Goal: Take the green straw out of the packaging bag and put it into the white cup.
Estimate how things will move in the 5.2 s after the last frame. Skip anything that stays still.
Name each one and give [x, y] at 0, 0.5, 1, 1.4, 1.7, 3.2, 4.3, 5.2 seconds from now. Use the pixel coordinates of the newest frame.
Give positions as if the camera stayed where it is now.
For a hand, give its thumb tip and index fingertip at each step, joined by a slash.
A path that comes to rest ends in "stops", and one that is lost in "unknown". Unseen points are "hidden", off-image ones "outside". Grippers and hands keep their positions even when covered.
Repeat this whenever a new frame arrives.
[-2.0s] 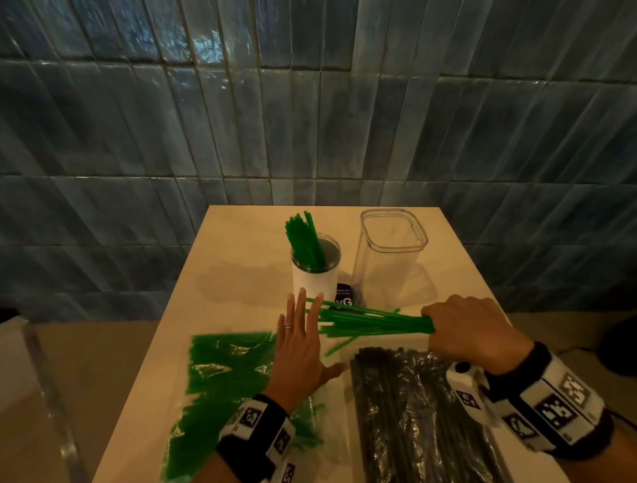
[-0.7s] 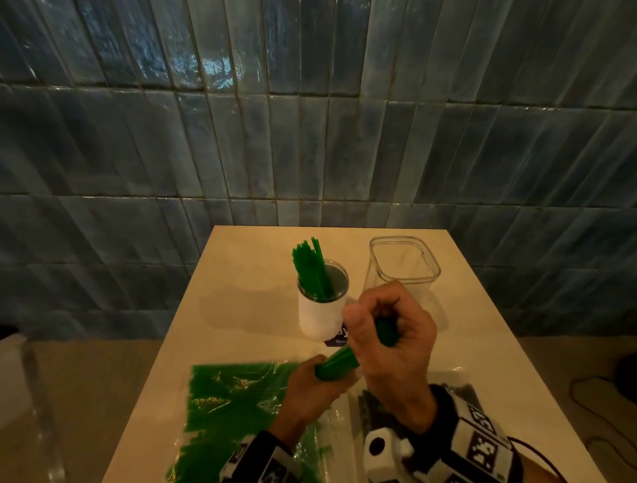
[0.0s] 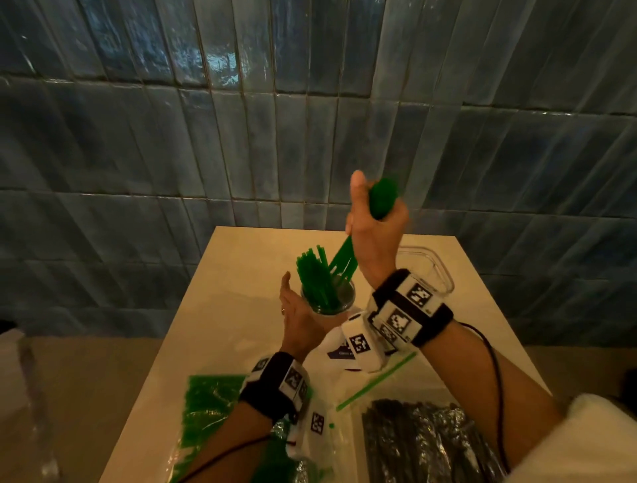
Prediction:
clear plastic bag of green straws: [239, 433] [239, 433] [239, 433] [239, 433] [249, 444] [247, 453] [251, 463] outside
bunch of green straws: [355, 242] [318, 268] [317, 275] hidden hidden hidden hidden hidden
bunch of green straws: hidden hidden hidden hidden hidden [289, 430] [280, 442] [392, 373]
left hand: [357, 309]/[291, 269] [350, 304]/[315, 274] [348, 308]/[313, 276] [327, 360]/[285, 333] [339, 435]/[293, 400] [292, 439]/[293, 421] outside/[244, 412] [323, 447]/[268, 383]
right hand: [355, 175]/[350, 205] [290, 268]/[321, 228] [302, 263]/[306, 240] [364, 365]/[347, 353] [363, 384]/[358, 378] [306, 465]/[312, 442] [313, 473]/[328, 463] [452, 396]/[442, 389]

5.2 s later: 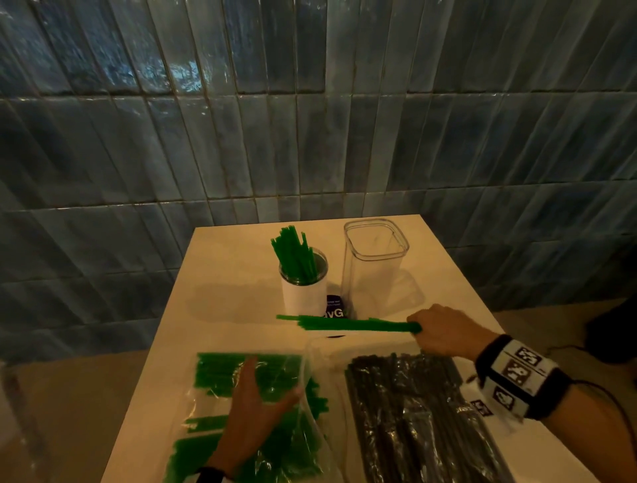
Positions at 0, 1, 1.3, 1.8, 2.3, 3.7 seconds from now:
clear plastic bag of green straws: [259, 416] [252, 398] [252, 398] [252, 398] [252, 398] hidden
bunch of green straws: [363, 325] [299, 364] [313, 347] [365, 306] [336, 303] [286, 247]
left hand: [307, 385]/[257, 349] [250, 314]/[218, 306] [277, 315]/[234, 283] [308, 335]/[345, 350] [297, 338]/[316, 371] [316, 281]/[299, 254]
right hand: [413, 334]/[406, 332] [291, 381]/[283, 369] [292, 352]/[301, 360] [359, 266]/[357, 296] [305, 293]/[311, 308] [259, 250]/[264, 229]

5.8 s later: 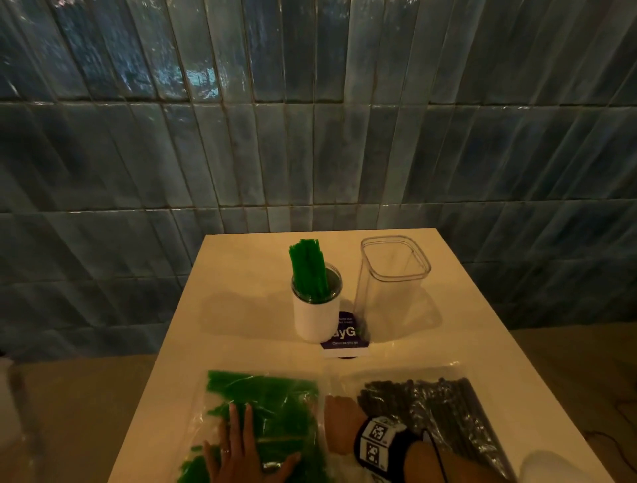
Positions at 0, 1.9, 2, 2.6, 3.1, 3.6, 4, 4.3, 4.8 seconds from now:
clear plastic bag of green straws: [261, 433] [271, 425] [271, 425] [271, 425] [271, 425] [271, 425] [271, 425] [271, 425] [266, 440]
bunch of green straws: [284, 416] [330, 363] [338, 360] [355, 291] [338, 232] [313, 260] [308, 267] [306, 272] hidden
left hand: [298, 439]/[261, 402] [331, 374]/[326, 399] [337, 372]/[333, 392] [356, 348]/[342, 318] [338, 295]/[291, 259] [335, 292]/[297, 266] [335, 295]/[299, 267] [334, 297]/[300, 271] [341, 396]/[316, 396]
right hand: [326, 429]/[325, 412] [321, 325]/[330, 301] [321, 306]/[326, 320] [319, 251]/[334, 280] [331, 191]/[324, 214] [290, 242]/[309, 214] [300, 244]/[299, 230] [296, 261]/[293, 227] [350, 387]/[339, 388]

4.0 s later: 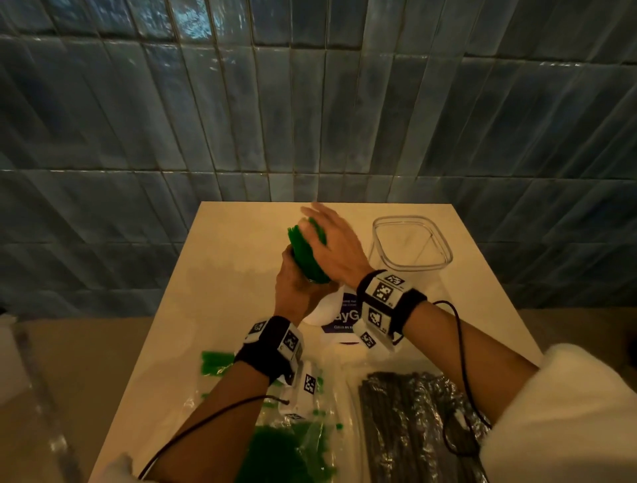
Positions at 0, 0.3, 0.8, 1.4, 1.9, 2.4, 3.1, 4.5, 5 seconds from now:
clear plastic bag of green straws: [271, 416] [271, 416] [259, 434] [263, 451] [264, 448] [266, 445] [273, 437] stops
bunch of green straws: [239, 367] [239, 367] [239, 367] [239, 367] [268, 399] [323, 422] [399, 392] [413, 189] [336, 231]
left hand: [340, 280]/[301, 246] [339, 283]/[303, 252] [342, 392]/[315, 387] [341, 430]/[349, 426] [287, 463]/[266, 418] [299, 463]/[251, 415] [341, 429]/[278, 343] [356, 298]/[294, 251] [341, 285]/[304, 251]
right hand: [303, 223]/[303, 205] [298, 243]/[295, 203] [352, 381]/[339, 380] [303, 409]/[299, 363] [320, 419]/[315, 391] [357, 427]/[363, 436] [450, 373]/[430, 355] [436, 93]/[407, 155] [318, 199]/[319, 207]

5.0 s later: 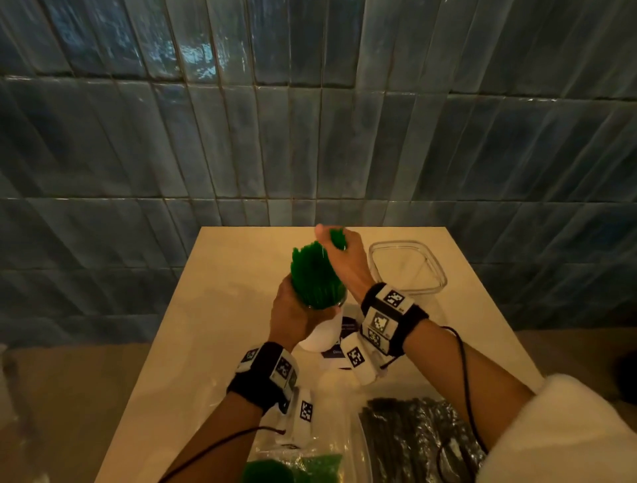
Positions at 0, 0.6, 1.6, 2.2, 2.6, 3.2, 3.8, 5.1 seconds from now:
clear plastic bag of green straws: [279, 438] [279, 438] [266, 476] [267, 477] [262, 474] [272, 460] stops
bunch of green straws: [333, 257] [309, 280] hidden hidden hidden hidden hidden hidden
bunch of green straws: hidden hidden [259, 477] [273, 463] [384, 445] [359, 421] [348, 329] [331, 255]
left hand: [339, 309]/[302, 275] [340, 313]/[298, 275] outside outside outside [332, 441]/[316, 421] [356, 360]/[349, 370] [339, 309]/[297, 274]
right hand: [316, 226]/[317, 234] [302, 258]/[297, 231] [318, 479]/[317, 458] [328, 471]/[332, 456] [414, 467]/[427, 437] [368, 459]/[376, 416] [312, 318]/[315, 310] [301, 234]/[305, 256]

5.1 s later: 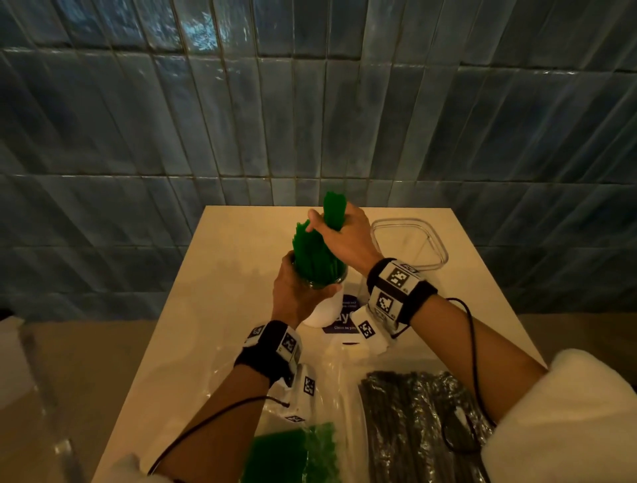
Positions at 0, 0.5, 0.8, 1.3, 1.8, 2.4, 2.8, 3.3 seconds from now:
clear plastic bag of green straws: [279, 418] [279, 418] [279, 418] [279, 418] [279, 418] [279, 418] [279, 418] [266, 432]
bunch of green straws: [332, 231] [326, 233] [319, 240] [308, 251] [307, 251] [318, 252] hidden hidden
left hand: [339, 285]/[299, 251] [340, 285]/[300, 251] [339, 285]/[300, 251] [339, 284]/[303, 252] [339, 285]/[303, 254] [339, 286]/[299, 253] [320, 326]/[282, 280] outside/[294, 463]
right hand: [303, 208]/[306, 232] [302, 216]/[311, 214] [302, 236]/[313, 210] [278, 248]/[289, 201] [282, 250]/[289, 220] [299, 262]/[308, 222] [349, 287]/[348, 271] [318, 432]/[323, 415]

